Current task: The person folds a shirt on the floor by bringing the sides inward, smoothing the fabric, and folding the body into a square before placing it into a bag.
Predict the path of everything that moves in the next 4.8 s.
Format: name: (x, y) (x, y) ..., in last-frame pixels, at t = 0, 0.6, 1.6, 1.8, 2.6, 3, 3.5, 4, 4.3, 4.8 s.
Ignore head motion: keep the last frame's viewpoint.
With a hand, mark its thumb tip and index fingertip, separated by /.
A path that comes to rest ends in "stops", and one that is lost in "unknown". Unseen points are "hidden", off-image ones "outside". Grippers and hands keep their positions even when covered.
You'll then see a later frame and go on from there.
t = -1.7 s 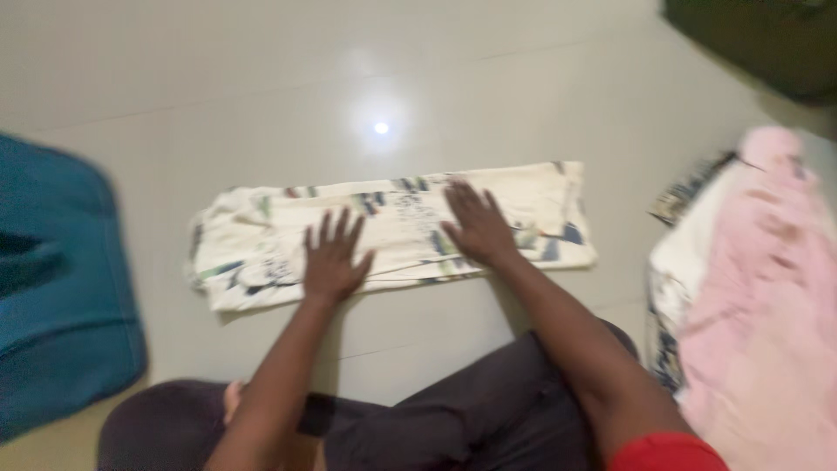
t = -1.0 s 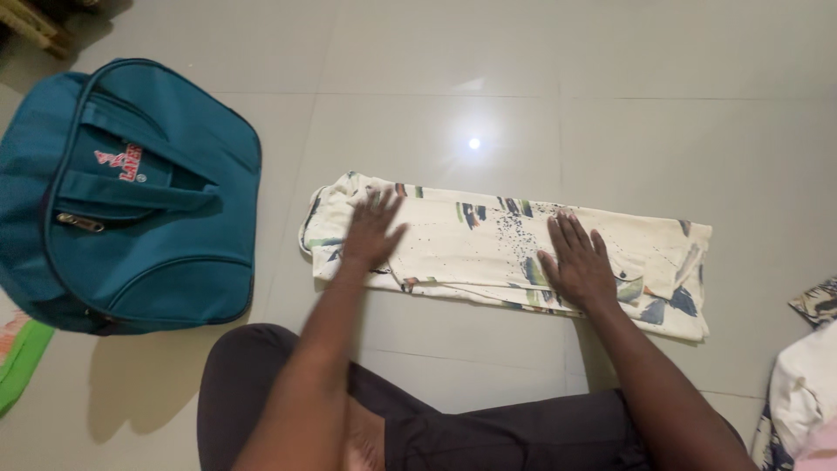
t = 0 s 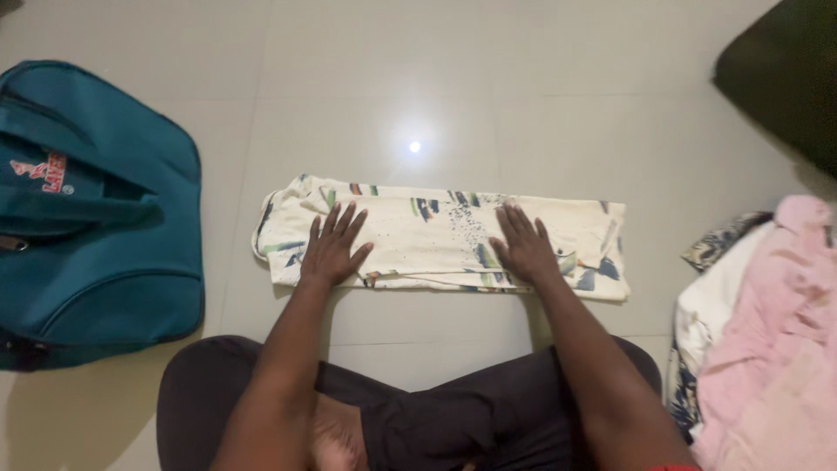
cream patterned shirt: (442, 241) (442, 241) (448, 237) (447, 240) (447, 239) (440, 236) (370, 237) (375, 234) (369, 228) (374, 238)
left hand: (373, 244)/(365, 209) (419, 263)/(417, 227) (431, 258)/(423, 220) (512, 272)/(500, 228) (534, 237)/(516, 206) (507, 229)/(496, 204) (440, 225)/(459, 216) (433, 226)/(458, 217) (422, 224)/(450, 215) (394, 231)/(438, 225)
right hand: (494, 240)/(502, 210) (631, 253)/(633, 252) (599, 247)/(608, 255) (594, 249)/(602, 247) (591, 257)/(601, 246) (594, 237)/(595, 224) (475, 207)/(465, 200) (457, 234)/(473, 207) (468, 237)/(474, 209) (470, 246)/(475, 220)

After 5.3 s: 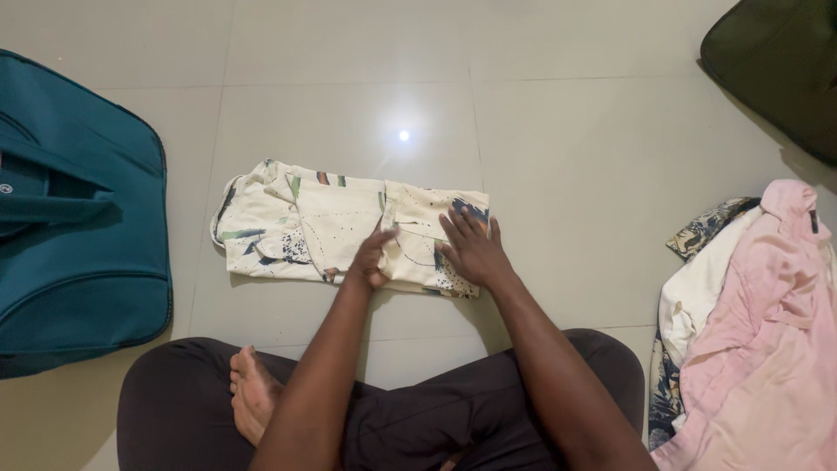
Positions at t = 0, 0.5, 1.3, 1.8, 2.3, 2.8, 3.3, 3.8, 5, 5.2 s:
cream patterned shirt: (351, 230) (359, 236) (356, 234) (360, 235) (360, 231) (359, 237) (350, 236) (339, 236) (335, 234) (331, 236)
left hand: (397, 230)/(407, 211) (402, 239)/(397, 189) (398, 260)/(383, 231) (393, 263)/(378, 241) (400, 245)/(389, 242) (419, 240)/(400, 247) (402, 233)/(395, 224) (380, 233)/(380, 221) (366, 233)/(353, 199) (365, 229)/(350, 201)
right hand: (439, 247)/(444, 218) (426, 268)/(428, 231) (422, 251)/(427, 212) (420, 249)/(426, 210) (424, 249)/(429, 214) (448, 227)/(447, 215) (441, 224)/(442, 206) (446, 216)/(451, 193) (425, 235)/(442, 202) (425, 233)/(438, 198)

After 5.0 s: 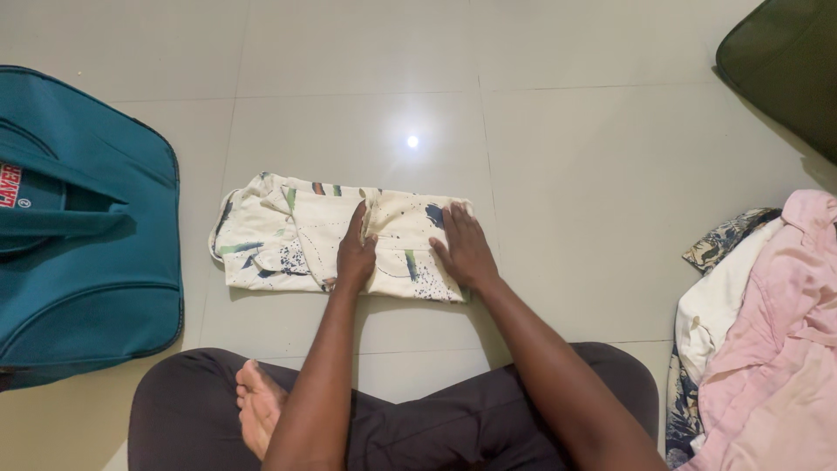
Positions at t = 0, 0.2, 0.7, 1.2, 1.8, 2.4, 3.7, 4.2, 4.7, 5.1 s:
cream patterned shirt: (343, 239) (338, 241) (346, 239) (393, 241) (470, 251) (473, 248) (425, 248) (425, 247) (438, 225) (426, 245)
left hand: (374, 238)/(360, 204) (373, 235)/(357, 207) (376, 233)/(356, 213) (433, 261)/(420, 225) (490, 295)/(490, 259) (424, 239)/(439, 241) (381, 250)/(380, 237) (381, 251)/(366, 245) (394, 233)/(408, 249) (368, 217)/(396, 215)
right hand: (432, 240)/(450, 207) (433, 239)/(447, 203) (446, 249)/(463, 212) (504, 248)/(504, 233) (574, 252)/(570, 235) (545, 211)/(557, 201) (437, 236)/(435, 208) (461, 215)/(472, 195) (456, 226)/(453, 202) (427, 313)/(403, 288)

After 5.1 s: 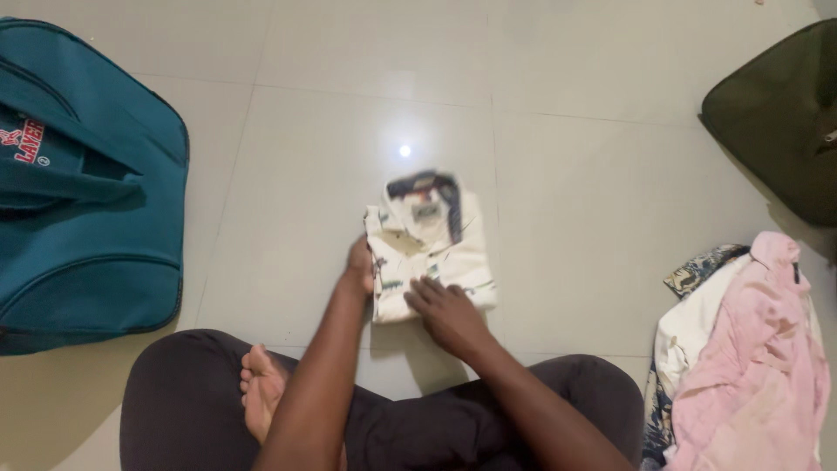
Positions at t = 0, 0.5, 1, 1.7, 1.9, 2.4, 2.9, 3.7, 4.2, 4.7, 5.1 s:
cream patterned shirt: (429, 251) (423, 273) (418, 278) (417, 280) (417, 278) (418, 280) (417, 274) (413, 274) stops
left hand: (373, 221)/(399, 221) (379, 229)/(359, 221) (380, 236)/(371, 236) (370, 242)/(353, 239) (372, 243)/(364, 241) (365, 245)/(354, 247) (359, 238)/(349, 235) (378, 233)/(379, 212) (403, 239)/(405, 232) stops
right hand: (428, 315)/(406, 290) (424, 336)/(412, 312) (456, 236)/(462, 230) (468, 237)/(467, 245) (457, 243)/(454, 247) (459, 251)/(462, 258) (463, 244)/(460, 243) (452, 235)/(465, 243) (412, 247)/(420, 248) (410, 272)/(408, 250) (463, 225)/(464, 217)

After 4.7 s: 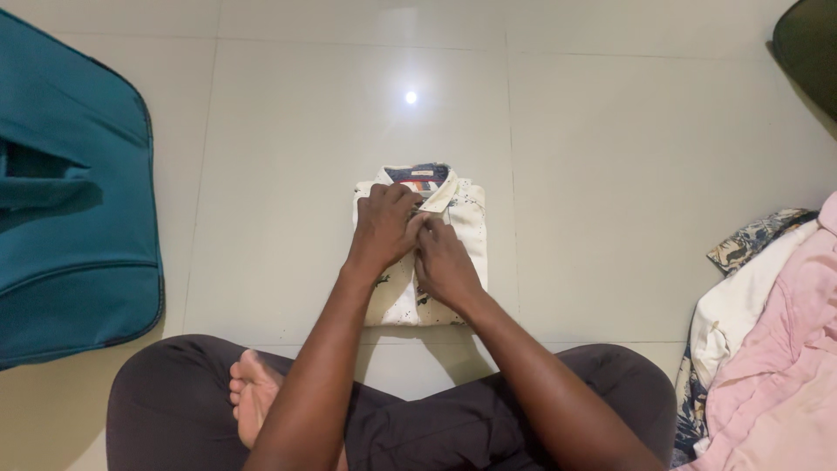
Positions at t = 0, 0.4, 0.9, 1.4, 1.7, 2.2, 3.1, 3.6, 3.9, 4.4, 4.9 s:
left hand: (416, 213)/(418, 202) (417, 208)/(414, 202) (410, 204)/(407, 198) (413, 209)/(408, 201) (412, 210)/(408, 198) (367, 208)/(353, 198) (378, 267)/(352, 253) (382, 294)/(365, 266) (374, 264)/(352, 259) (363, 212)/(352, 210) (358, 210)/(353, 199)
right hand: (422, 250)/(418, 225) (482, 194)/(484, 184) (473, 197)/(483, 189) (480, 205)/(494, 189) (472, 211)/(487, 192) (465, 213)/(473, 202) (479, 224)/(484, 214) (481, 222)/(489, 210) (491, 220)/(498, 211) (468, 205)/(477, 191) (461, 208)/(463, 193)

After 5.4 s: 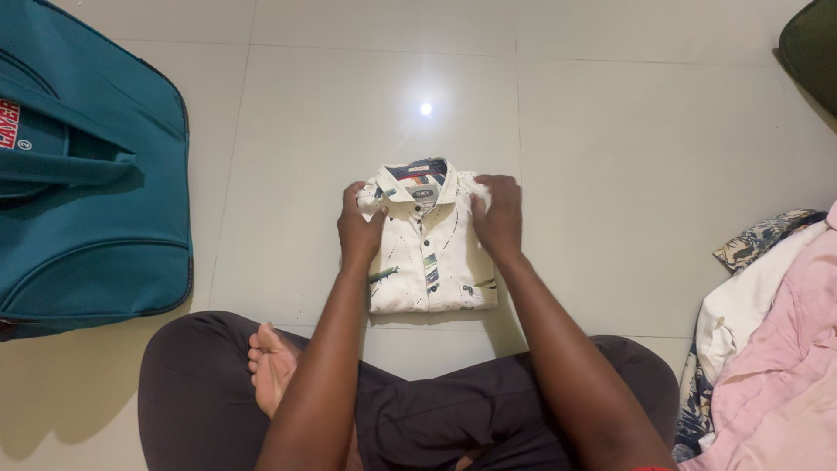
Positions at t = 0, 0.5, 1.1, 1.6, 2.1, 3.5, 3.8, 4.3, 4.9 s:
left hand: (383, 209)/(365, 185) (420, 207)/(423, 195) (423, 205)/(425, 198) (420, 206)/(424, 201) (419, 207)/(424, 200) (389, 220)/(359, 213) (390, 229)/(356, 216) (394, 264)/(356, 226) (399, 250)/(358, 239)
right hand: (473, 199)/(479, 179) (437, 210)/(435, 200) (430, 216)/(434, 197) (431, 215)/(434, 207) (433, 215)/(436, 204) (423, 253)/(434, 251) (410, 257)/(417, 250) (464, 236)/(458, 227) (483, 241)/(494, 232)

